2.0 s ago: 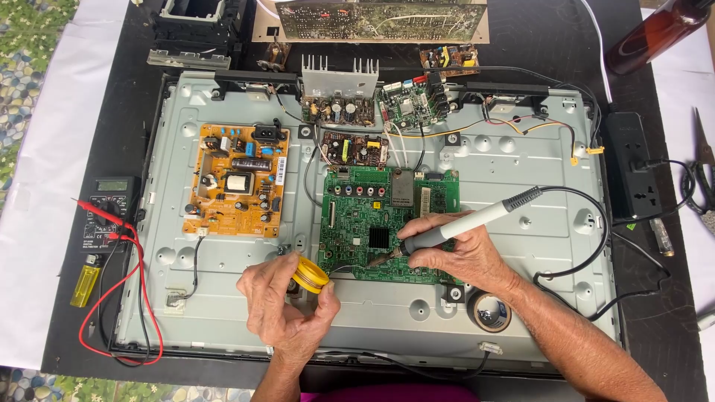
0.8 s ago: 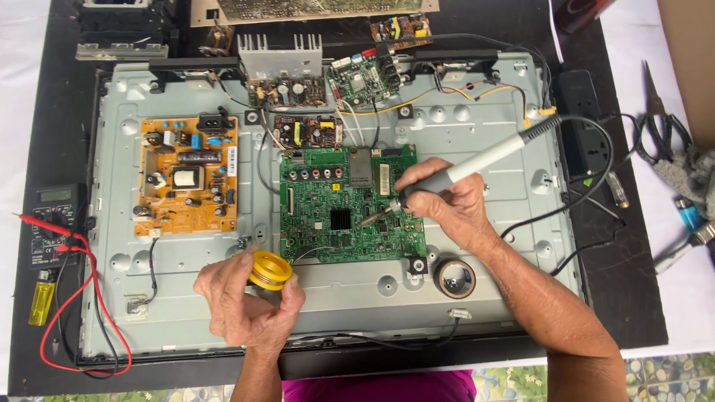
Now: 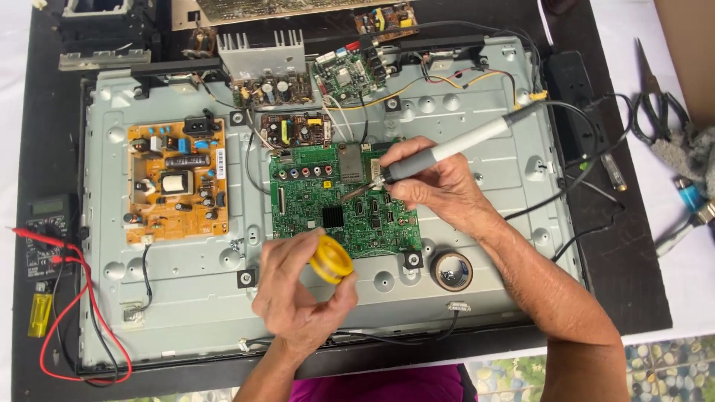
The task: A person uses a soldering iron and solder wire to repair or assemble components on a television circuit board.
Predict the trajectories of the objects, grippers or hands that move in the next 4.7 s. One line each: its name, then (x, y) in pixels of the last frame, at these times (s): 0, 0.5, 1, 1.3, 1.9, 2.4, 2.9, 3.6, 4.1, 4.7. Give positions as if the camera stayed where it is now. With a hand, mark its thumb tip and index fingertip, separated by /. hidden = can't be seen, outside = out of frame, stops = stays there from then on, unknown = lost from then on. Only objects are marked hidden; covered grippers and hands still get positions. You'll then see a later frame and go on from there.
white and gray soldering iron: (441, 152) (458, 144) (455, 149) (446, 160) (445, 156) (440, 158) stops
yellow solder wire spool: (331, 259) (335, 231) (335, 238) (339, 238) stops
left hand: (353, 271)/(312, 242) (352, 238)/(324, 208) (350, 246)/(322, 215) (352, 247)/(328, 216) (354, 247)/(332, 217) stops
right hand: (393, 190)/(383, 163) (411, 182)/(410, 178) (415, 187)/(418, 187) (404, 195)/(412, 197) (409, 192)/(413, 194) (402, 193)/(413, 198) stops

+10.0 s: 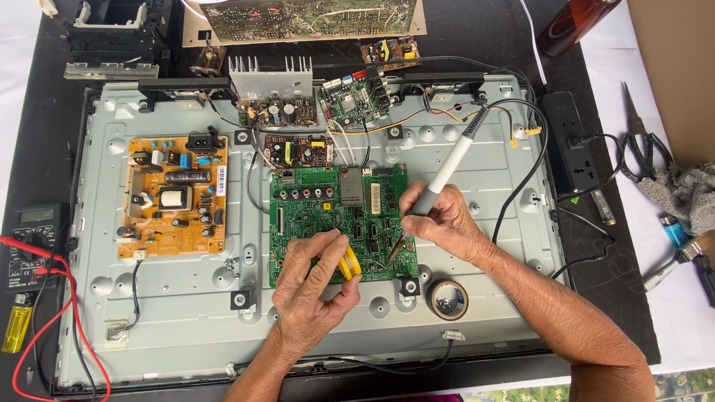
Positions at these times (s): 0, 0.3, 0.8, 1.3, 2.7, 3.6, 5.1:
white and gray soldering iron: (437, 185) (438, 185) (436, 186) (436, 186) (438, 185) (438, 185) (470, 151)
yellow solder wire spool: (349, 264) (348, 263) (348, 262) (348, 263) (348, 263) (349, 263) (266, 169)
left hand: (353, 269)/(344, 242) (352, 269)/(343, 241) (353, 270)/(343, 242) (353, 269)/(344, 242) (353, 269)/(344, 242) (355, 268)/(344, 242) (288, 181)/(245, 152)
right hand: (402, 221)/(409, 224) (401, 219)/(410, 224) (400, 220)/(408, 224) (401, 219)/(408, 223) (400, 219)/(410, 223) (401, 218)/(409, 223) (415, 160)/(411, 136)

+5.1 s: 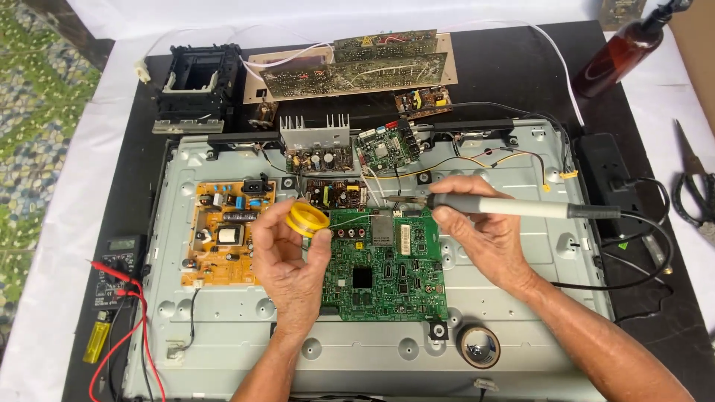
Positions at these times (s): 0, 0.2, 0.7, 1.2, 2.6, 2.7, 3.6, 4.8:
white and gray soldering iron: (492, 205) (466, 208) (495, 203) (472, 214) (441, 241) stops
yellow solder wire spool: (307, 220) (296, 214) (303, 215) (315, 215) (322, 213) (323, 213) (324, 215) (318, 214)
left hand: (326, 231)/(291, 206) (312, 223)/(279, 192) (315, 224)/(292, 199) (328, 222)/(309, 197) (334, 219)/(320, 191) (332, 220)/(321, 191) (332, 220)/(322, 191) (327, 217)/(314, 189)
right hand: (439, 213)/(435, 191) (413, 209)/(412, 184) (441, 203)/(446, 181) (418, 221)/(421, 200) (400, 237)/(400, 223) (398, 237)/(399, 223) (396, 238)/(397, 223) (398, 248)/(398, 226)

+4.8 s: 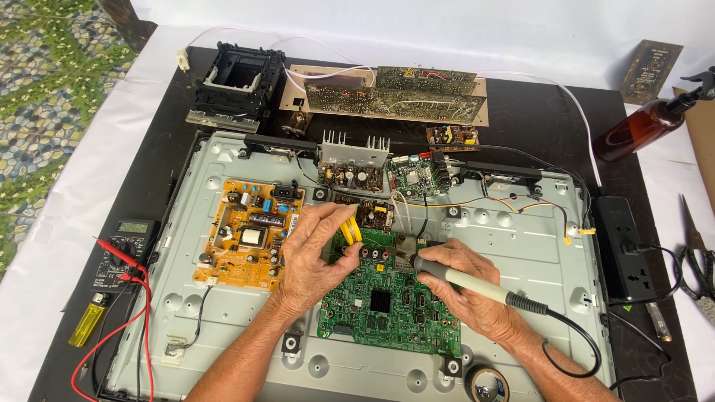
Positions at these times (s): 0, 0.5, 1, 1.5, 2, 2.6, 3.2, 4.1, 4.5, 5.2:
white and gray soldering iron: (463, 279) (457, 274) (458, 272) (456, 272) (460, 272) (477, 285) (465, 292) (464, 301) stops
yellow solder wire spool: (350, 231) (346, 229) (347, 231) (344, 230) (343, 231) (347, 242) (351, 245) (352, 253) stops
left hand: (356, 236)/(351, 207) (353, 234)/(349, 206) (353, 235)/(349, 207) (348, 234)/(346, 206) (350, 236)/(345, 206) (353, 251)/(354, 219) (355, 247)/(357, 222) (353, 255)/(353, 232) stops
right hand: (420, 278)/(424, 256) (419, 275)/(421, 253) (418, 274)/(421, 251) (416, 276)/(421, 252) (418, 274)/(422, 250) (425, 275)/(429, 260) (420, 278)/(422, 264) (417, 293)/(425, 271) stops

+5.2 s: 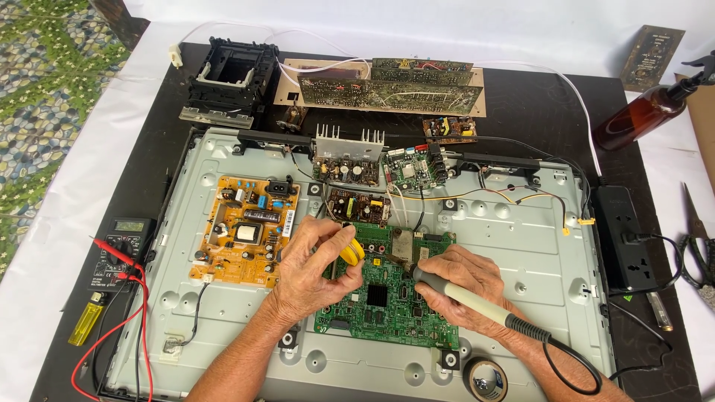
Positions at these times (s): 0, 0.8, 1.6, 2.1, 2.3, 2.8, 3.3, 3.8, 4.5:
white and gray soldering iron: (460, 295) (465, 301) (459, 303) (449, 305) (449, 304) (449, 305) (450, 307) (441, 307) (438, 307)
yellow solder wire spool: (352, 251) (353, 248) (344, 246) (344, 246) (344, 246) (343, 245) (340, 243) (330, 240) (328, 239)
left hand: (353, 253)/(353, 228) (352, 250)/(354, 225) (347, 248)/(344, 223) (347, 249)/(343, 224) (345, 248)/(342, 224) (347, 247)/(342, 223) (343, 244)/(337, 222) (334, 243)/(326, 218) (329, 241)/(323, 214)
right hand: (417, 286)/(422, 265) (418, 291)/(426, 269) (409, 292)/(419, 270) (401, 295)/(409, 270) (402, 296)/(409, 271) (401, 295)/(409, 271) (399, 295)/(408, 272) (397, 297)/(400, 272) (394, 297)/(397, 272)

